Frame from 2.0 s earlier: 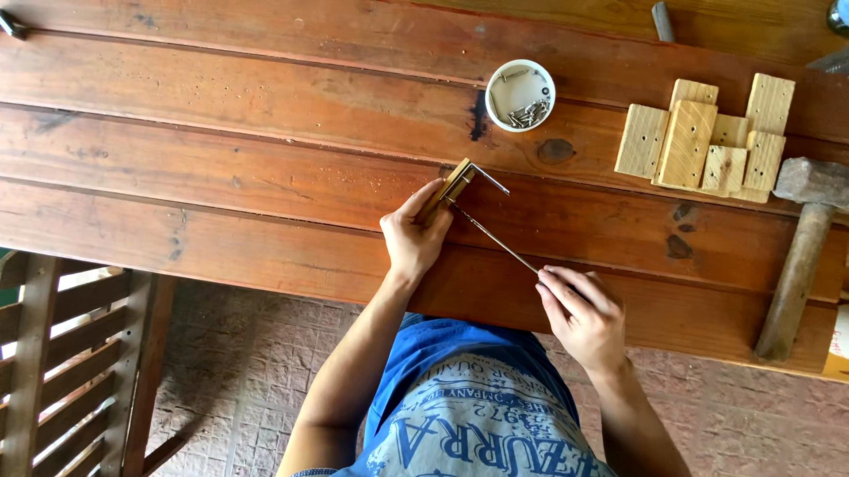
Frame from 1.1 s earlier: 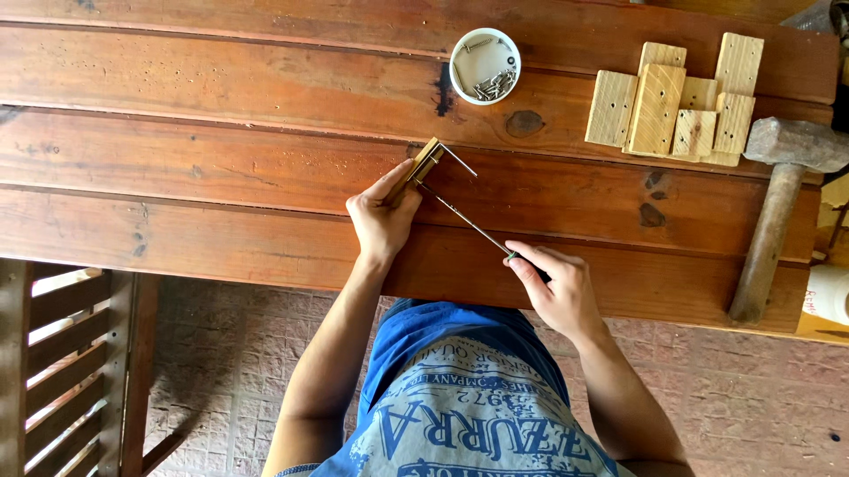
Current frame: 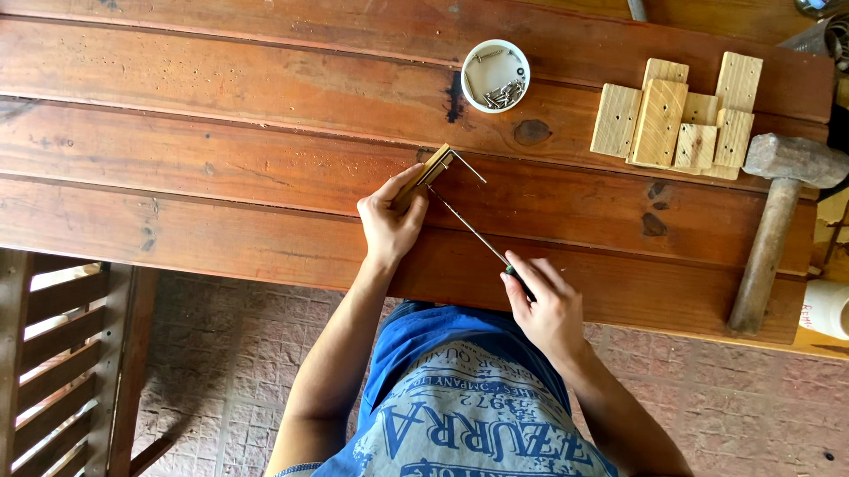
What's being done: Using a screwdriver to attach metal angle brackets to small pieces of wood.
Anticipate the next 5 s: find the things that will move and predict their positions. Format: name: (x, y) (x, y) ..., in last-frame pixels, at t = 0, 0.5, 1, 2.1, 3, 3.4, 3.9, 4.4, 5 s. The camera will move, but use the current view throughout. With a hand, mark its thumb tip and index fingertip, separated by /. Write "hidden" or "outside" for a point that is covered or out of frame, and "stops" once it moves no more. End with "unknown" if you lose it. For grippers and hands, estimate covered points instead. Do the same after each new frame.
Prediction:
screwdriver with black and green handle: (491, 249) (488, 247) (490, 249) (486, 245) (648, 265) (716, 262) (724, 249) (717, 259) (717, 259)
wood piece with metal angle bracket: (426, 175) (430, 172) (430, 168) (426, 168) (508, 213) (588, 223) (602, 223) (557, 230) (543, 225)
left hand: (419, 193)/(420, 169) (421, 186)/(426, 168) (420, 184)/(423, 167) (417, 184)/(418, 165) (502, 213)/(506, 200) (584, 224)/(589, 210) (604, 220)/(610, 206) (553, 220)/(564, 211) (531, 195)/(543, 193)
right hand: (507, 274)/(505, 257) (507, 281)/(493, 256) (509, 279)/(499, 259) (505, 267)/(491, 251) (649, 307)/(659, 287) (708, 297)/(731, 279) (698, 283)/(739, 263) (615, 233)/(622, 217) (588, 224)/(590, 208)

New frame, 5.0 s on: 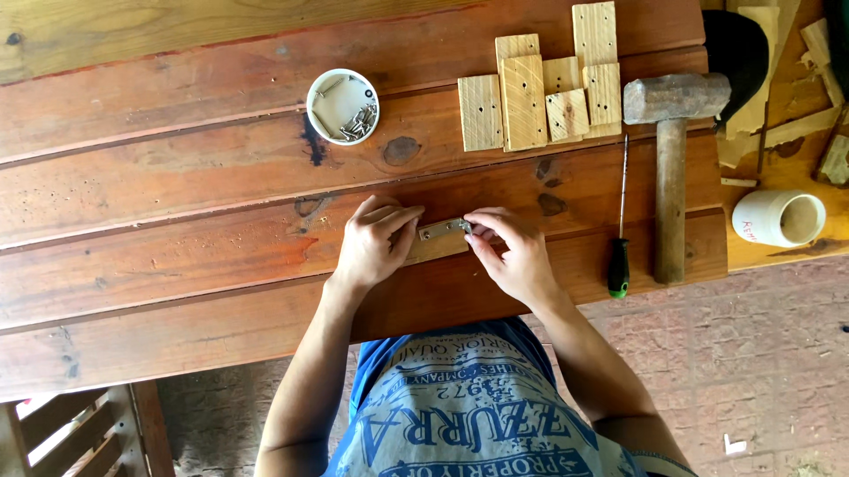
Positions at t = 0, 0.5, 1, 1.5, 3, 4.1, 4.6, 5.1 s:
wood piece with metal angle bracket: (435, 241) (430, 243) (430, 243) (430, 243) (422, 249) (416, 253) (433, 247) (433, 248)
pale wood piece with drilled holes: (480, 113) (480, 113) (491, 182) (488, 198) (484, 213) (462, 239) stops
left hand: (411, 218)/(422, 212) (412, 187)/(421, 179) (416, 188)/(425, 179) (416, 188)/(425, 182) (422, 264)/(419, 228) (436, 271)/(428, 201) (449, 265)/(442, 199) (446, 256)/(442, 202)
right hand: (470, 234)/(466, 219) (484, 173)/(475, 151) (490, 218)/(508, 201) (485, 238)/(509, 203) (520, 244)/(507, 206) (482, 253)/(470, 217) (475, 256)/(479, 229) (474, 261)/(476, 227)

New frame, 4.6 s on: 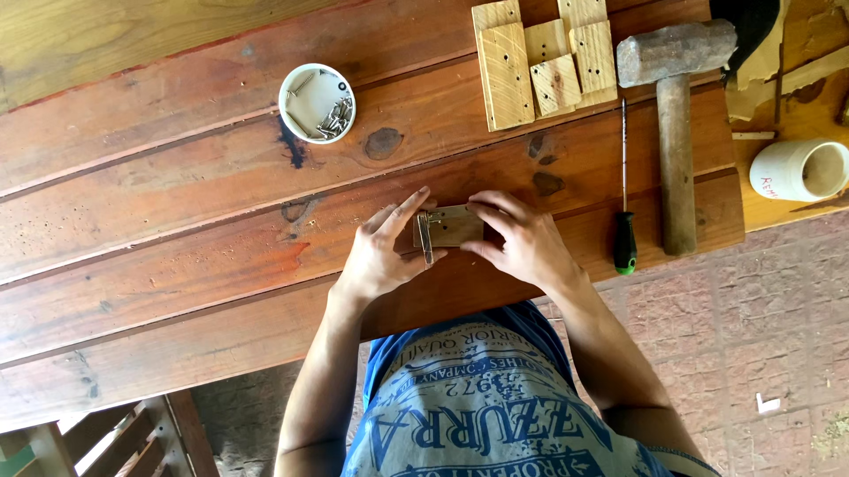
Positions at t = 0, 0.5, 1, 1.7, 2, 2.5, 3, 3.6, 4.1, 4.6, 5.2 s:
wood piece with metal angle bracket: (423, 237) (425, 238) (417, 242) (389, 250) (390, 248) (392, 237) (394, 235) (391, 238) stops
pale wood piece with drilled holes: (455, 227) (453, 225) (445, 224) (416, 225) (405, 221) (393, 210) (393, 210) (393, 210) (390, 223) (391, 223) (402, 218)
small metal screw: hidden hidden hidden hidden hidden hidden hidden (406, 204) (389, 209) (389, 209) (395, 212)
left hand: (442, 255)/(426, 187) (440, 244)/(428, 189) (430, 246)/(416, 193) (410, 249)/(382, 197) (411, 247)/(374, 193) (401, 248)/(369, 183) (402, 243)/(366, 183) (406, 241)/(363, 186) stops
right hand: (470, 242)/(471, 213) (469, 247)/(468, 211) (461, 244)/(460, 211) (429, 244)/(423, 201) (425, 228)/(415, 190) (341, 107)/(333, 105) (338, 99)/(333, 104) (414, 207)/(407, 204) (399, 213)/(394, 216) (397, 213)/(400, 213) (415, 244)/(411, 216)

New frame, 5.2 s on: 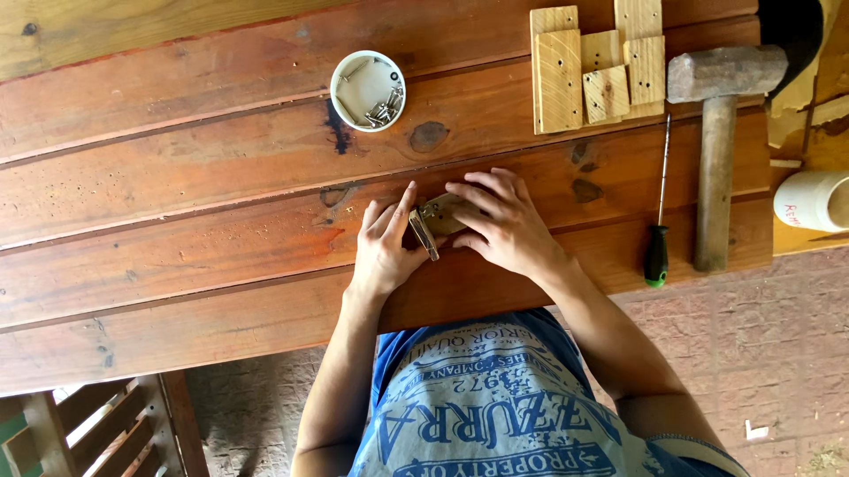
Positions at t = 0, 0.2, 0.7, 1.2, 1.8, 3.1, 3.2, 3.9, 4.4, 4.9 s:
screwdriver with black and green handle: (662, 203) (662, 203) (662, 203) (662, 203) (661, 209) (487, 250) (489, 250) (489, 255) (492, 251) (479, 260)
wood piece with metal angle bracket: (423, 235) (426, 236) (452, 245) (474, 232) (491, 227) (420, 240) (422, 240) (428, 240) stops
pale wood piece with drilled holes: (446, 215) (450, 217) (493, 216) (539, 200) (557, 199) (413, 174) stops
small metal screw: (432, 208) (432, 208) (477, 206) hidden hidden hidden hidden hidden hidden hidden
left hand: (443, 237)/(413, 183) (446, 240)/(420, 186) (484, 237)/(478, 190) (511, 222)/(503, 186) (538, 223)/(519, 197) (412, 195)/(391, 176) (412, 194)/(392, 176) (411, 199)/(399, 180) stops
right hand: (451, 243)/(452, 214) (453, 236)/(454, 215) (487, 237)/(492, 215) (568, 240)/(585, 216) (645, 241)/(671, 223) (511, 270)/(501, 257) (511, 271)/(501, 257) (517, 279)/(498, 263) (519, 274)/(514, 264) (495, 292)/(495, 273)

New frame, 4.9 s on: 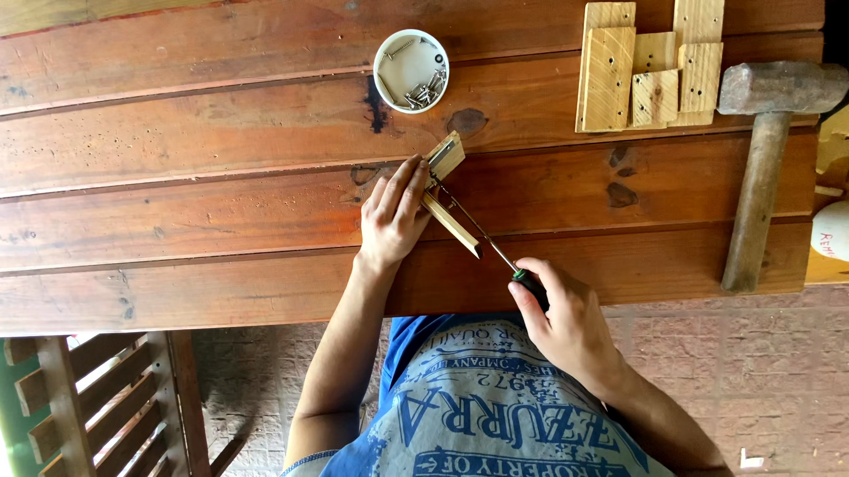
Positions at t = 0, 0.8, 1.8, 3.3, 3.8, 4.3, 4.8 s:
screwdriver with black and green handle: (499, 252) (516, 241) (512, 106) (531, 182) (524, 248) (513, 248) (507, 242)
wood piece with metal angle bracket: (451, 224) (452, 224) (456, 242) (465, 229) (465, 225) (468, 223) (470, 219)
pale wood piece with drilled holes: (443, 158) (443, 158) (468, 177) (454, 162) (458, 159) (454, 159) (453, 153)
left hand: (433, 183)/(426, 163) (429, 184)/(429, 164) (458, 200)/(447, 176) (435, 183)/(441, 170) (441, 179)/(442, 164) (444, 176)/(437, 163) (444, 171)/(439, 160)
right hand: (512, 285)/(514, 266) (542, 261)/(529, 244) (473, 160)/(500, 153) (526, 226)/(527, 205) (541, 276)/(535, 261) (527, 273)/(522, 257) (524, 271)/(517, 256)

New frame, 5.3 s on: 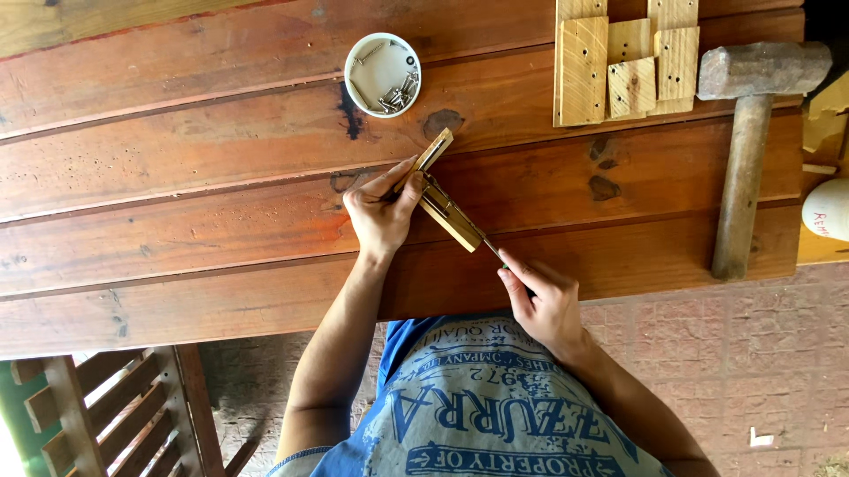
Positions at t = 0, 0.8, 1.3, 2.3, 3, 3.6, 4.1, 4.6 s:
screwdriver with black and green handle: (490, 244) (490, 242) (480, 245) (550, 200) (486, 77) (471, 79) (469, 73) (569, 193)
wood piece with metal angle bracket: (452, 217) (446, 217) (439, 223) (438, 225) (436, 216) (433, 218) (427, 239) (448, 248)
pale wood piece with drilled holes: (428, 155) (421, 160) (418, 160) (429, 162) (430, 155) (423, 158) (418, 171) (446, 174)
left hand: (422, 174)/(412, 162) (420, 167)/(417, 161) (414, 166)/(413, 171) (416, 172)/(420, 158) (406, 177)/(410, 156) (409, 175)/(406, 156) (402, 172)/(404, 157) (431, 174)/(432, 160)
right hand: (507, 272)/(498, 254) (513, 268)/(500, 253) (505, 275)/(494, 256) (508, 245)/(527, 238) (444, 144)/(472, 139) (434, 148)/(461, 142) (436, 146)/(458, 139) (570, 218)/(581, 206)

